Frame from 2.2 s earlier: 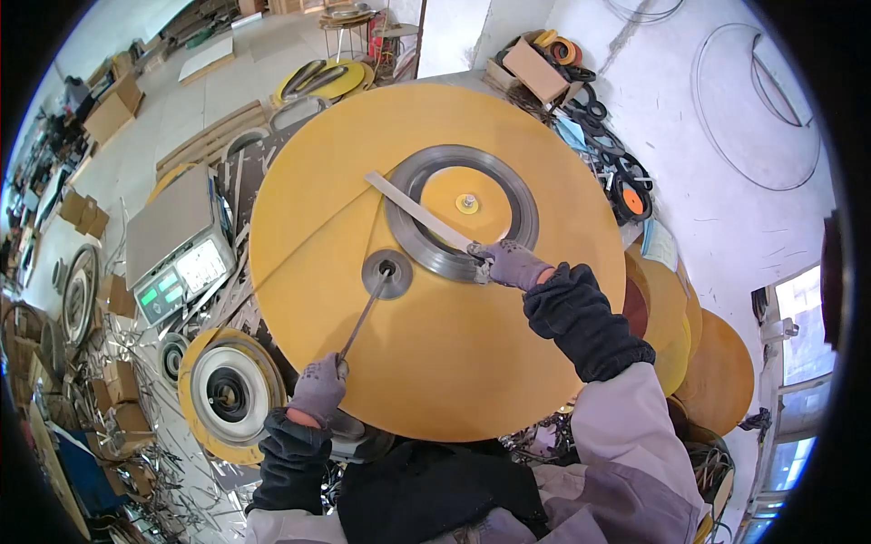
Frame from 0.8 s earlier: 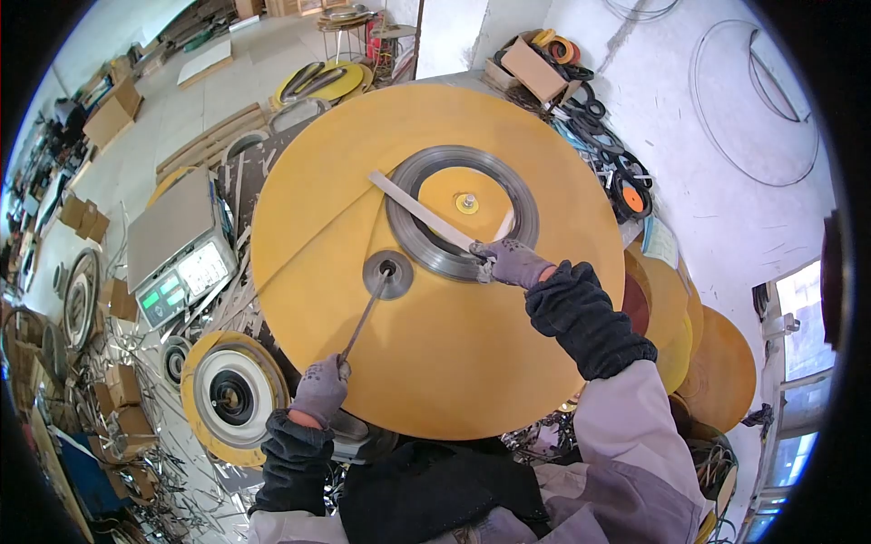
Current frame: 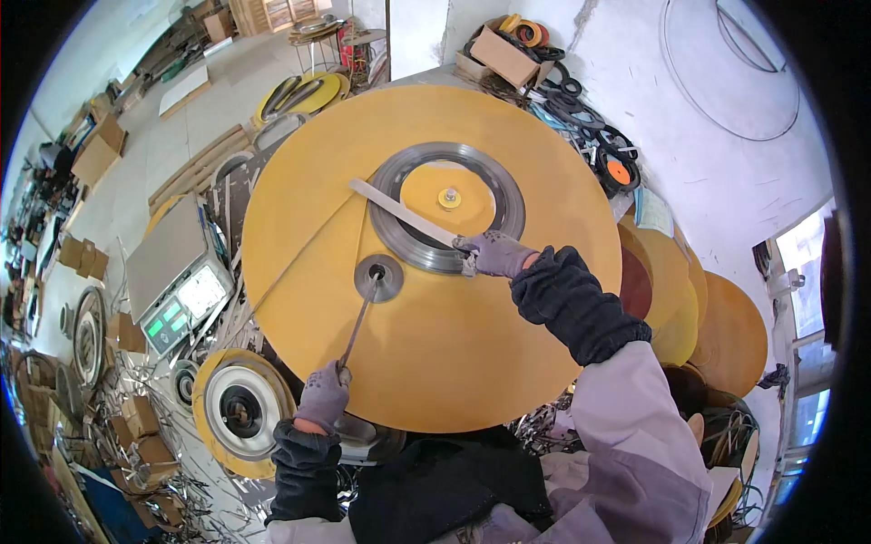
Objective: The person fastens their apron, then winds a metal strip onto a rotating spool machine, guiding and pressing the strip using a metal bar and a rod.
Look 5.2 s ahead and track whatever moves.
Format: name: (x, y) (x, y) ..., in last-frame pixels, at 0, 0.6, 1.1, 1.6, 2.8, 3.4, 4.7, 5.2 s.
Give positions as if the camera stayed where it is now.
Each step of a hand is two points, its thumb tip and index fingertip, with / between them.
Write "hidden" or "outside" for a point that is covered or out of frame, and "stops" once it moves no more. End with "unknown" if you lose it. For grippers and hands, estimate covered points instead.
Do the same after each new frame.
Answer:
flat metal bar: (407, 215) (409, 215) (411, 220) (410, 224) (411, 222) (413, 225) (432, 245) (572, 273)
thin metal rod: (359, 321) (359, 332) (360, 336) (365, 333) (366, 330) (367, 332) (370, 336) (362, 334)
left hand: (345, 372)/(340, 371) (347, 384)/(341, 383) (349, 387)/(343, 386) (353, 386)/(347, 384) (353, 382)/(346, 381) (353, 384)/(346, 383) (364, 388)/(357, 386) (356, 386)/(351, 386)
right hand: (480, 262)/(466, 253) (471, 260)/(466, 248) (481, 274)/(460, 251) (483, 279)/(460, 254) (484, 277)/(463, 253) (479, 282)/(463, 256) (493, 293)/(483, 274) (562, 301)/(562, 290)

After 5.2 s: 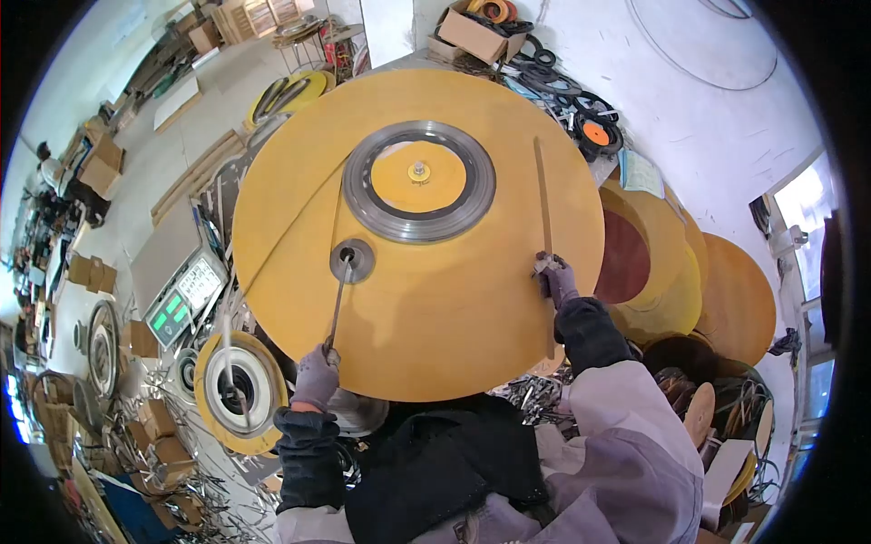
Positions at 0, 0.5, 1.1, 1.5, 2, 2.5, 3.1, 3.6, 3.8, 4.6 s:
flat metal bar: (547, 234) (534, 252) (517, 262) (520, 259) (486, 266) (429, 200) (387, 172) (376, 180) stops
thin metal rod: (338, 305) (333, 302) (330, 309) (336, 314) (317, 296) (298, 257) (329, 293) (330, 295) (332, 297) (333, 302)
small metal strip coil: (352, 261) (347, 261) (343, 269) (349, 271) (330, 254) (308, 221) (339, 251) (341, 253) (343, 254) (345, 259)
left hand: (334, 354)/(330, 355) (328, 353)/(323, 354) (325, 357)/(322, 359) (333, 362)/(327, 362) (315, 341)/(313, 344) (298, 300)/(299, 309) (325, 340)/(326, 342) (327, 345)/(326, 345) stops
right hand: (539, 263)/(539, 252) (522, 281)/(524, 275) (505, 293)/(506, 285) (507, 292)/(509, 282) (469, 323)/(471, 308) (457, 258)/(457, 240) (423, 212)/(417, 193) (433, 221)/(418, 204) stops

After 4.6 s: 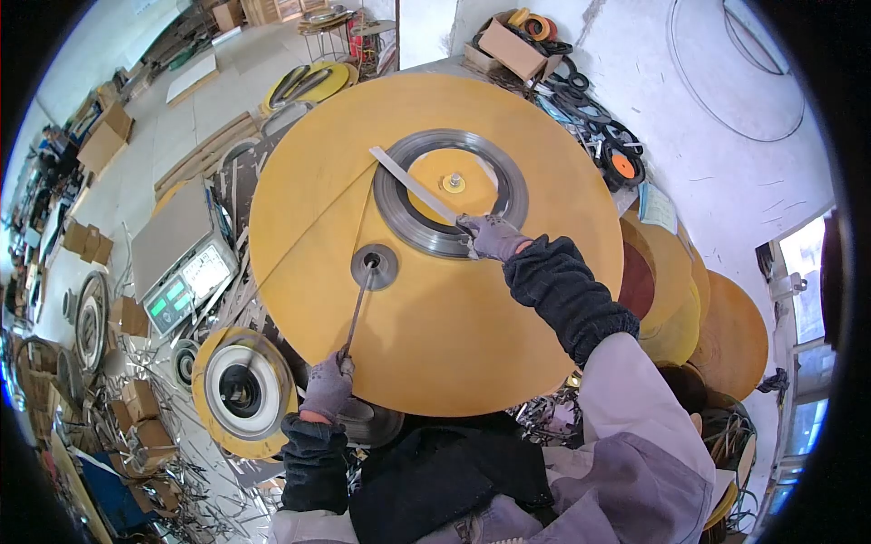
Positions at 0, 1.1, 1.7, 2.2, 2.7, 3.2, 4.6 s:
flat metal bar: (419, 189) (415, 191) (414, 195) (413, 196) (415, 211) (431, 235) (541, 243)
left hand: (348, 361)/(345, 360) (352, 361)/(347, 357) (361, 362)/(356, 358) (362, 358)/(353, 343) (357, 355)/(352, 340) (350, 353)/(344, 338) (349, 354)/(349, 354)
right hand: (476, 240)/(461, 222) (470, 239)/(456, 224) (472, 249)/(455, 229) (471, 252)/(454, 227) (464, 263)/(454, 240) (474, 300)/(469, 281) (485, 295)/(486, 273)

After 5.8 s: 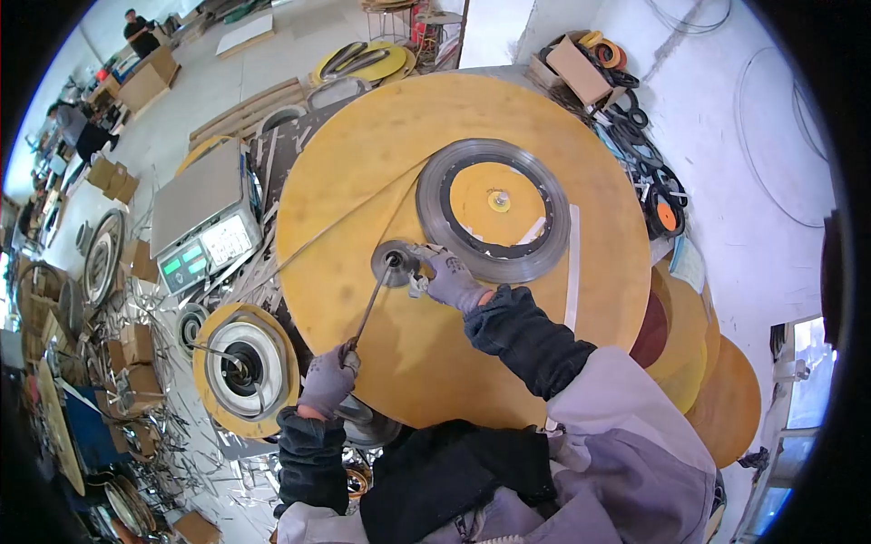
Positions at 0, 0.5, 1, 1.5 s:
left hand: (354, 355)/(353, 349) (352, 355)/(349, 347) (364, 365)/(349, 345) (422, 281)/(372, 238)
right hand: (413, 282)/(408, 251) (398, 283)/(400, 238) (415, 268)/(396, 230) (394, 231)/(380, 226)

